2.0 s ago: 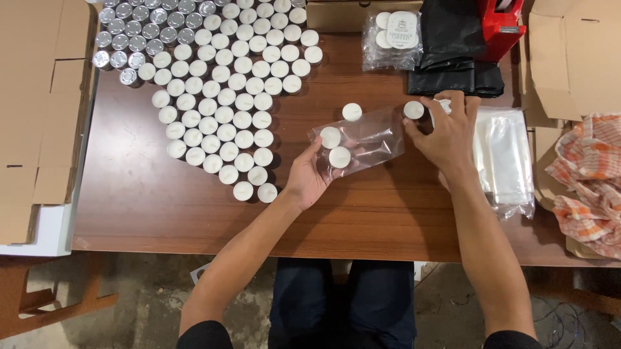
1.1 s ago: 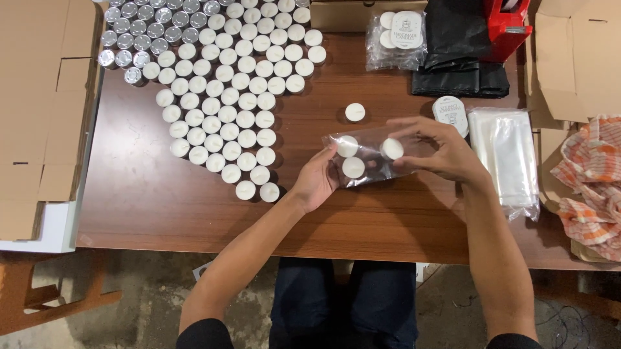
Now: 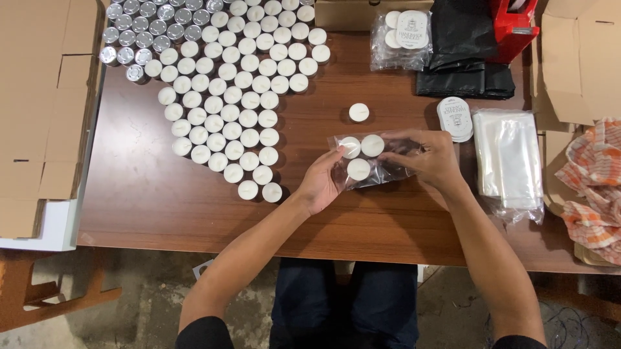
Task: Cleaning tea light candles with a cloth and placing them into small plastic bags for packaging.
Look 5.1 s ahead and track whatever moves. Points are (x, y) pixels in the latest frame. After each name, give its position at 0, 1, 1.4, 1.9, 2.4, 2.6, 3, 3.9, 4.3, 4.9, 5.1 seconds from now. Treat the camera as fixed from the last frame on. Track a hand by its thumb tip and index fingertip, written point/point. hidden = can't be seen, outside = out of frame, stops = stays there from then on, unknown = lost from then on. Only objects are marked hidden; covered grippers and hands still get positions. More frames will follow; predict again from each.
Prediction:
clear plastic bag with tea lights: (375, 159) (356, 139) (362, 143) (370, 153) (372, 156) (373, 156) (369, 152) (360, 139) (375, 140) stops
white tea light candle: (373, 145) (348, 127) (355, 133) (364, 139) (366, 142) (368, 143) (364, 139) (349, 134) (360, 141) (367, 146) (366, 146)
white tea light candle: (359, 112) (359, 112) (411, 119) (410, 154) (386, 155) (383, 158) (387, 152) (380, 144) (417, 138) (443, 148) (439, 153)
left hand: (340, 148)/(354, 147) (320, 130)/(337, 125) (328, 132)/(349, 132) (335, 144)/(346, 141) (345, 153)/(351, 147) (346, 155)/(353, 147) (345, 157)/(351, 151) (341, 147)/(344, 138) (342, 145)/(347, 136) (352, 147)/(359, 136) (352, 150)/(357, 134)
right hand: (381, 158)/(383, 138) (385, 143)/(393, 114) (399, 127)/(412, 112) (403, 157)/(399, 133) (397, 166)/(395, 148) (399, 162)/(393, 156) (413, 142)/(398, 155) (392, 160)/(402, 112) (396, 134)/(392, 133) (398, 127)/(393, 126) (399, 127)/(394, 125)

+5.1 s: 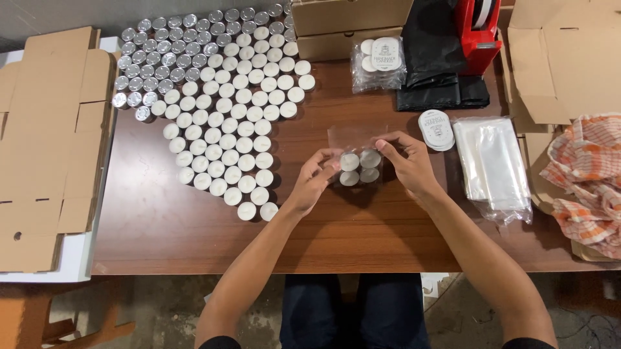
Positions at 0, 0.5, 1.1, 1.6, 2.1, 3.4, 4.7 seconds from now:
oval printed paper label: (436, 129) (436, 129) (435, 125) (447, 120) (435, 90) (362, 125) (359, 166)
right hand: (377, 141)/(372, 140) (376, 141)/(373, 140) (422, 127)/(447, 117) (430, 136)/(462, 114) (447, 92)/(458, 78) (368, 114)/(357, 101) (349, 161)/(354, 159)

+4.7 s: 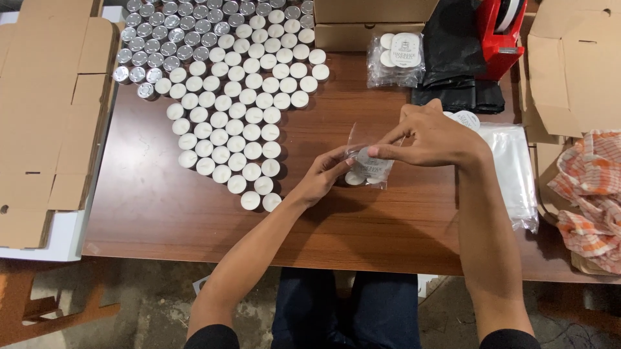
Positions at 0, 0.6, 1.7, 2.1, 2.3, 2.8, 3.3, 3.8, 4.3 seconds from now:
clear plastic bag with tea lights: (369, 163) (369, 163) (372, 157) (381, 155) (381, 157) (376, 158) (377, 161) (373, 158) (370, 164)
left hand: (356, 156)/(368, 140) (356, 156)/(368, 139) (350, 153)/(364, 142) (356, 157)/(355, 138) (357, 155)/(358, 148) (352, 159)/(354, 155) (350, 163)/(349, 170) (350, 160)/(351, 168) (344, 157)/(339, 157)
right hand: (367, 157)/(371, 155) (365, 157)/(371, 162) (394, 151)/(391, 148) (397, 149)/(395, 148) (400, 152)/(399, 151) (402, 154)/(402, 157) (403, 153)/(410, 166) (405, 149)/(397, 150) (388, 168)/(393, 161)

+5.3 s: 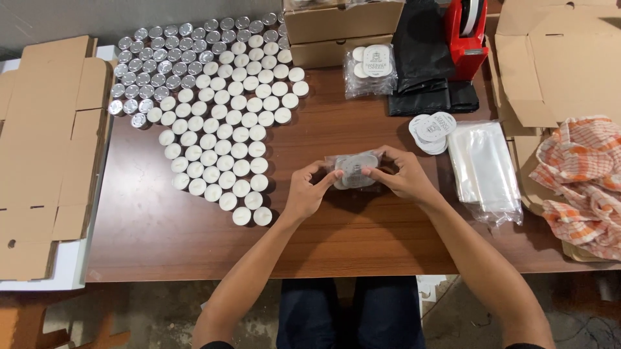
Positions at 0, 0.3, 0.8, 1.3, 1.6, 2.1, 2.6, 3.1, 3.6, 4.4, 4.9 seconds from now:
left hand: (342, 170)/(341, 169) (346, 175)/(334, 142) (345, 174)/(344, 163) (349, 178)/(348, 167) (339, 171)/(338, 159) (340, 170)/(339, 162) (342, 175)/(340, 155) (339, 175)/(331, 145) (343, 179)/(336, 145) (342, 173)/(345, 160) (340, 172)/(344, 160)
right hand: (363, 172)/(365, 161) (361, 169)/(362, 164) (366, 156)/(365, 166) (365, 157)/(366, 171) (365, 160)/(362, 158) (361, 167)/(367, 157) (365, 164)/(367, 155) (366, 168)/(367, 158) (369, 171)/(368, 156) (469, 76)/(463, 76) (474, 47)/(475, 42)

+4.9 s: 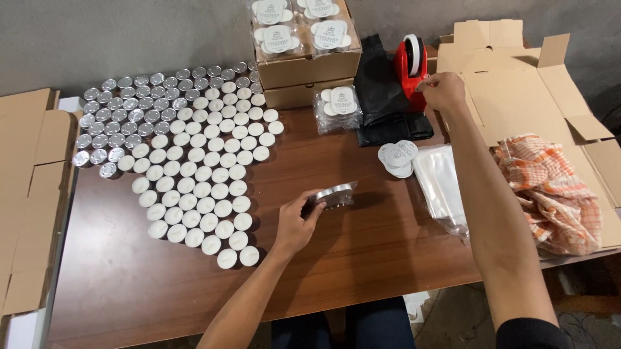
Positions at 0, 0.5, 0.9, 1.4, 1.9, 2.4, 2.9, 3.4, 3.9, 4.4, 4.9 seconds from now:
clear plastic bag with tea lights: (334, 195) (332, 194) (332, 195) (331, 194) (332, 195) (333, 195) (338, 201) (340, 208) stops
left hand: (322, 204)/(324, 192) (321, 204)/(322, 193) (320, 204)/(321, 193) (321, 203)/(322, 192) (321, 204)/(321, 192) (321, 204)/(322, 193) (322, 207)/(328, 198) (326, 213)/(328, 213) (324, 213)/(332, 208) (326, 216)/(337, 212) (328, 219)/(337, 215)
right hand: (421, 85)/(421, 82) (426, 82)/(427, 84) (427, 92)/(423, 94) (424, 97)/(422, 99) (419, 97)/(426, 98) (422, 100)/(422, 101) (438, 111)/(405, 99) (381, 173)/(339, 195) (364, 180)/(334, 202) (337, 209)/(331, 202) (356, 194)/(341, 196)

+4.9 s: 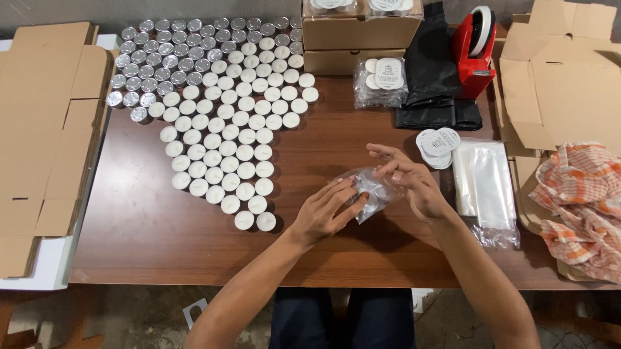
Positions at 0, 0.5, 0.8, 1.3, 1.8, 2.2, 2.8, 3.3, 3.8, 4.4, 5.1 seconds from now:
clear plastic bag with tea lights: (370, 193) (364, 194) (363, 196) (364, 191) (357, 180) (357, 185) (359, 186) (365, 172) (340, 128) (332, 126) (339, 116)
oval printed paper label: hidden hidden hidden hidden (359, 178) (360, 183) (361, 186) (366, 169) (343, 123) (333, 120) (343, 112)
left hand: (357, 198)/(367, 196) (359, 200)/(365, 198) (360, 201)/(367, 199) (345, 192)/(357, 185) (349, 182)/(345, 170) (344, 178)/(345, 172) (348, 180)/(349, 175) (336, 171)/(338, 164) (338, 176)/(337, 170) (341, 180)/(343, 179) (341, 183)/(343, 185)
right hand: (391, 177)/(373, 176) (369, 188)/(364, 183) (367, 193)/(364, 174) (381, 187)/(363, 175) (364, 178)/(361, 167) (375, 168)/(368, 173) (368, 174)/(365, 174) (375, 172)/(377, 157) (352, 122)/(367, 112) (332, 149)/(337, 131) (338, 134)/(346, 126)

